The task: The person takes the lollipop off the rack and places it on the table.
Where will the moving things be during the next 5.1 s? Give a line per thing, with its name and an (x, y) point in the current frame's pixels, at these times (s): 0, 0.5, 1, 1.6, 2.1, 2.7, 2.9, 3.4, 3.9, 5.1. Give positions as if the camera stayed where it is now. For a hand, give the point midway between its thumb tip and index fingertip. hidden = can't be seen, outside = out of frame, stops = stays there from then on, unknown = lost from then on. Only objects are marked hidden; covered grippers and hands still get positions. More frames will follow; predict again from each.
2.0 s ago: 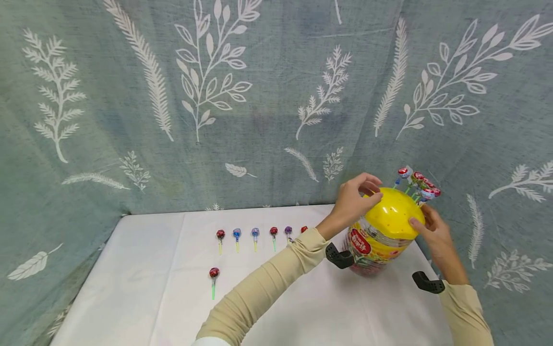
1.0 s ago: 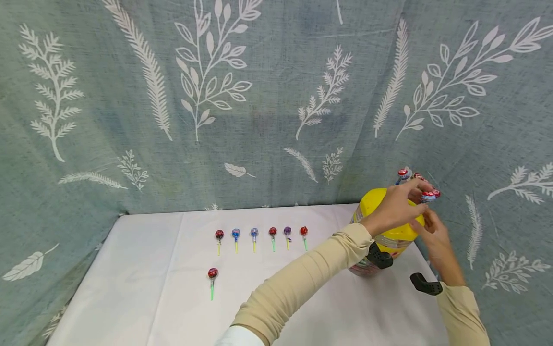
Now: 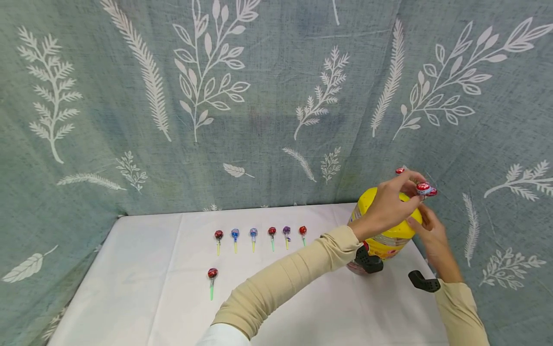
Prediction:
blue lollipop with yellow stick: (423, 189) (407, 201) (385, 215) (347, 228) (314, 236) (282, 243) (270, 245) (245, 246) (233, 256) (233, 272)
left hand: (411, 190) (395, 202) (373, 216) (336, 228) (304, 237) (274, 244) (263, 245) (238, 247) (225, 257) (226, 271)

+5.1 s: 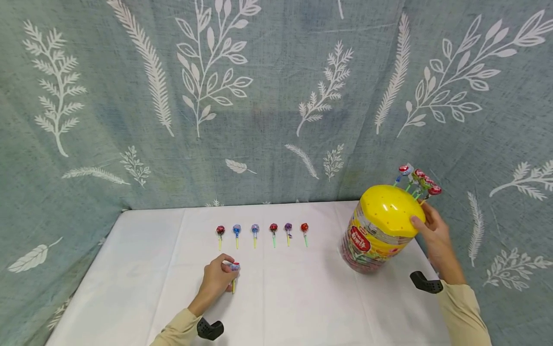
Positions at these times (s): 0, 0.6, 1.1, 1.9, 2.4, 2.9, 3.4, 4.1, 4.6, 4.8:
left hand: (227, 267) (226, 264) (239, 247) (269, 224) (289, 211) (307, 199) (329, 183) (359, 175) (379, 172) (386, 173)

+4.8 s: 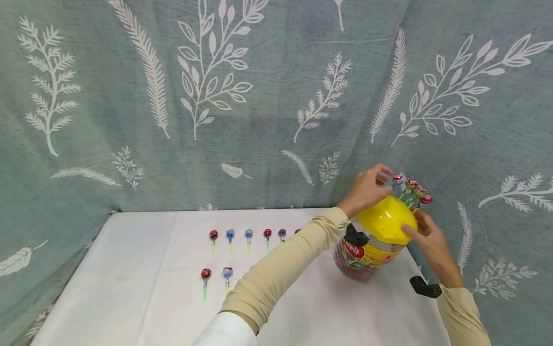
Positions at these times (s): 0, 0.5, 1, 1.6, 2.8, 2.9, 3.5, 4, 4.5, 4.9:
blue lollipop with green stick: (399, 179) (398, 181) (398, 168) (375, 179) (334, 217) (330, 218) (307, 233) (284, 242) (262, 254) (251, 264)
left hand: (382, 181) (387, 181) (387, 171) (368, 180) (327, 218) (323, 220) (300, 235) (276, 242) (255, 255) (244, 265)

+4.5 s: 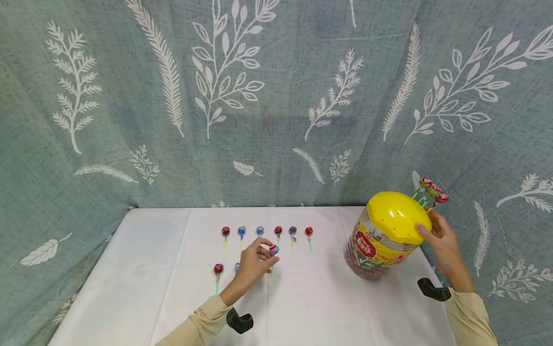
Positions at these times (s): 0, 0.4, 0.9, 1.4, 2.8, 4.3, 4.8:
blue lollipop with green stick: (273, 250) (262, 261) (260, 269) hidden hidden (260, 270) (260, 270)
left hand: (266, 251) (255, 261) (253, 269) (259, 260) (336, 209) (412, 190) (424, 193)

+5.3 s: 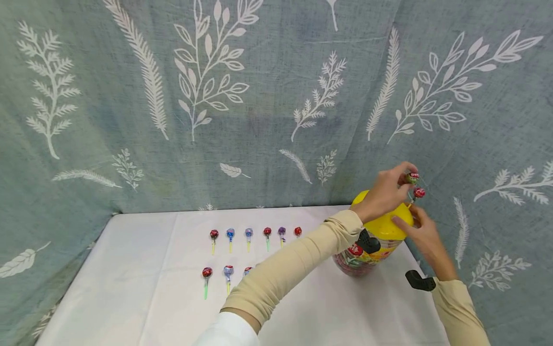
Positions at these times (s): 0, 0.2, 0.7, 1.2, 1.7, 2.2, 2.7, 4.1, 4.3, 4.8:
green lollipop with green stick: (412, 178) (399, 181) (370, 188) (351, 200) (330, 217) (310, 233) (296, 246) (267, 266) (267, 268) (265, 270)
left hand: (403, 179) (389, 181) (363, 190) (343, 202) (323, 218) (303, 234) (289, 247) (259, 267) stops

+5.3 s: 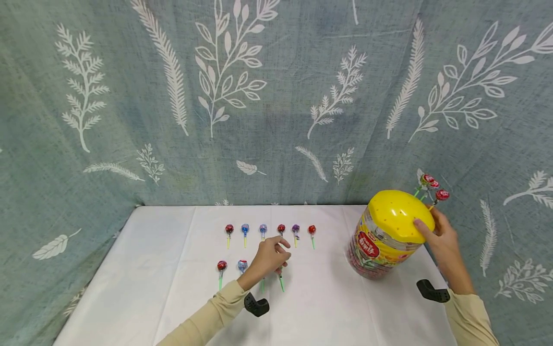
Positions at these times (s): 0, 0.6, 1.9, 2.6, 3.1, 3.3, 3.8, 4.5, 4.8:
green lollipop with red top: (426, 180) (426, 180) (426, 180) (426, 180) (427, 181) (427, 178) (430, 175) (396, 203) (374, 214)
left hand: (280, 250) (311, 229) (369, 186) (389, 178) (415, 182) (417, 179) (421, 177) (386, 206) (364, 216)

